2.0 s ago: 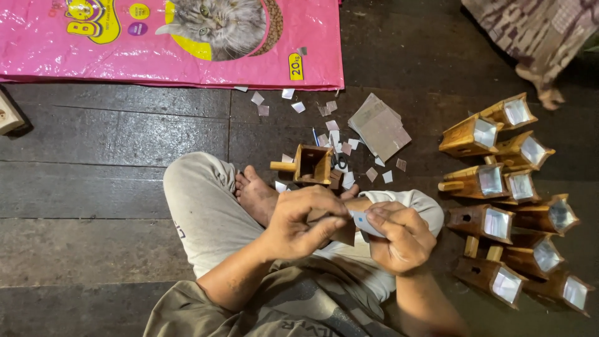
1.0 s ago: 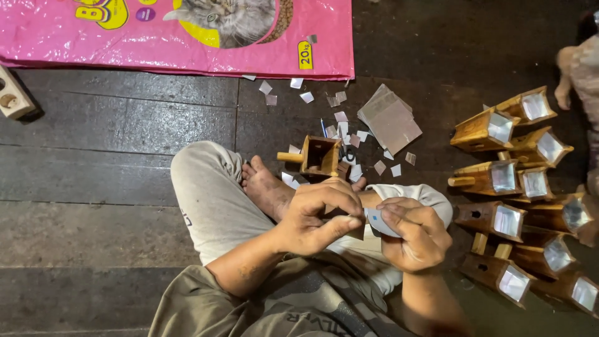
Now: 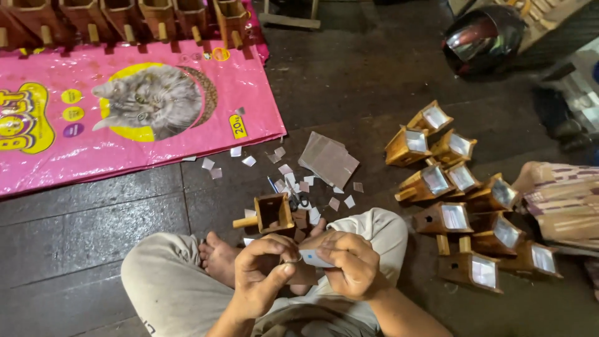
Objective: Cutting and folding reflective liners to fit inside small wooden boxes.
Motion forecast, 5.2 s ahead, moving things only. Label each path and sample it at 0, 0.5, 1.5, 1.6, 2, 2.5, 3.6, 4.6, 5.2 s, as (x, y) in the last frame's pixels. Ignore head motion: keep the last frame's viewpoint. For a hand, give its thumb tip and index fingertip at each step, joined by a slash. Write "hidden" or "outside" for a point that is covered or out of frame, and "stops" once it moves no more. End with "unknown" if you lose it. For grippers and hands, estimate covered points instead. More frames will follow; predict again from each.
folded silver reflective liner: (305, 259) (305, 263) (300, 258) (299, 257) (298, 259) (302, 238) (291, 245) (291, 250) (294, 250)
left hand: (293, 269)/(282, 250) (296, 276)/(289, 261) (284, 245)/(267, 214) (284, 243)/(263, 212) (283, 242)/(268, 217) (299, 244)/(277, 211) (286, 234)/(287, 235) (289, 234)/(289, 241) (286, 255)/(288, 241)
right hand: (320, 259)/(320, 254) (322, 260)/(319, 257) (307, 259)/(316, 249) (309, 256)/(314, 246) (308, 254)/(310, 245) (318, 227)/(329, 238) (291, 240)/(290, 234) (297, 252)/(292, 236) (308, 258)/(300, 222)

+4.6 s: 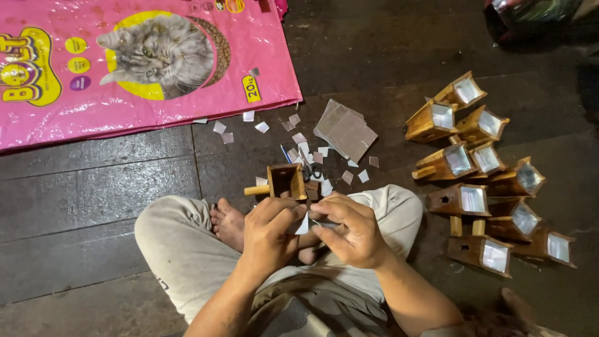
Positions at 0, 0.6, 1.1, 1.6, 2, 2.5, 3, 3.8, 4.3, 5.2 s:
folded silver reflective liner: (308, 224) (310, 222) (308, 226) (310, 233) (307, 234) (310, 224) (320, 214) (324, 217) (335, 230) (327, 244)
left hand: (306, 206)/(307, 214) (301, 226)/(304, 212) (314, 234)/(302, 218) (295, 236)/(301, 224) (293, 240)/(299, 227) (300, 223)/(303, 215) (312, 212)/(315, 208) (312, 217)/(321, 203) (319, 232)/(327, 223) (316, 254)/(314, 234)
right hand: (313, 225)/(310, 209) (323, 231)/(319, 195) (323, 230)/(312, 212) (323, 241)/(314, 219) (318, 245)/(312, 226) (348, 219)/(339, 197) (325, 216)/(324, 209) (337, 208)/(329, 214) (346, 221)/(337, 228) (337, 240)/(336, 234)

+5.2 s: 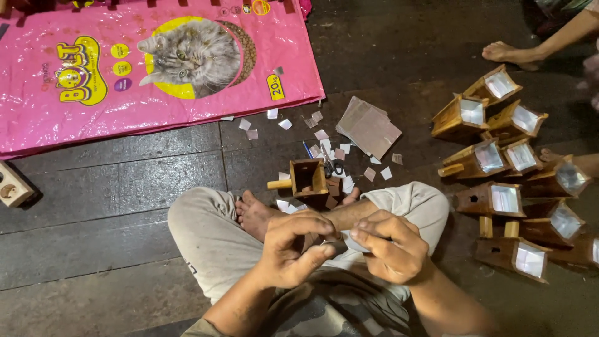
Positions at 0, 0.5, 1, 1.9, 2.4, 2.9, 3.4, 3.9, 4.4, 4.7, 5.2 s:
folded silver reflective liner: (344, 242) (343, 233) (340, 235) (342, 233) (338, 235) (332, 223) (329, 221) (333, 219) (335, 214) (336, 213) (320, 219)
left hand: (332, 250)/(329, 230) (334, 248)/(323, 216) (326, 244)/(322, 212) (330, 242)/(329, 217) (324, 244)/(321, 227) (323, 223)/(320, 199) (324, 222)/(315, 187) (334, 226)/(329, 208) (310, 210)/(319, 204) (312, 201)/(326, 200) (312, 208)/(310, 219)
right hand: (357, 238)/(355, 233) (361, 229)/(355, 225) (353, 229)/(348, 225) (356, 230)/(355, 224) (351, 229)/(349, 228) (343, 214)/(344, 215) (338, 209)/(339, 213) (345, 209)/(345, 213) (348, 204)/(351, 207) (339, 211)/(352, 193) (316, 227)/(325, 212)

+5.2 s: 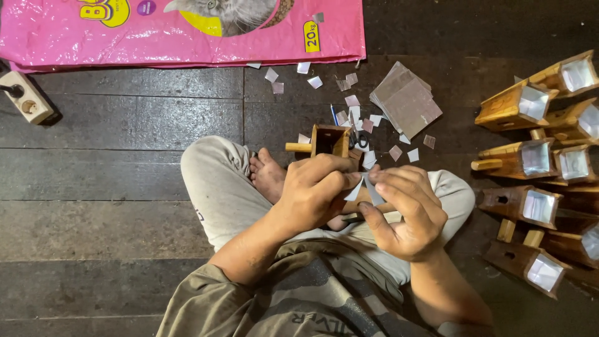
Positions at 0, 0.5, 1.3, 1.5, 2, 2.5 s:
folded silver reflective liner: (364, 190) (362, 202) (363, 205) (364, 204) (368, 207) (371, 208)
left hand: (358, 176)/(352, 187) (363, 186)/(350, 198) (363, 190)/(350, 203) (364, 190)/(349, 203) (365, 196)/(353, 204) (367, 197)/(357, 206)
right hand: (356, 198)/(372, 183) (370, 192)/(363, 193) (374, 209)/(370, 202) (377, 208)/(376, 200) (381, 214)/(382, 208) (385, 220)/(392, 212)

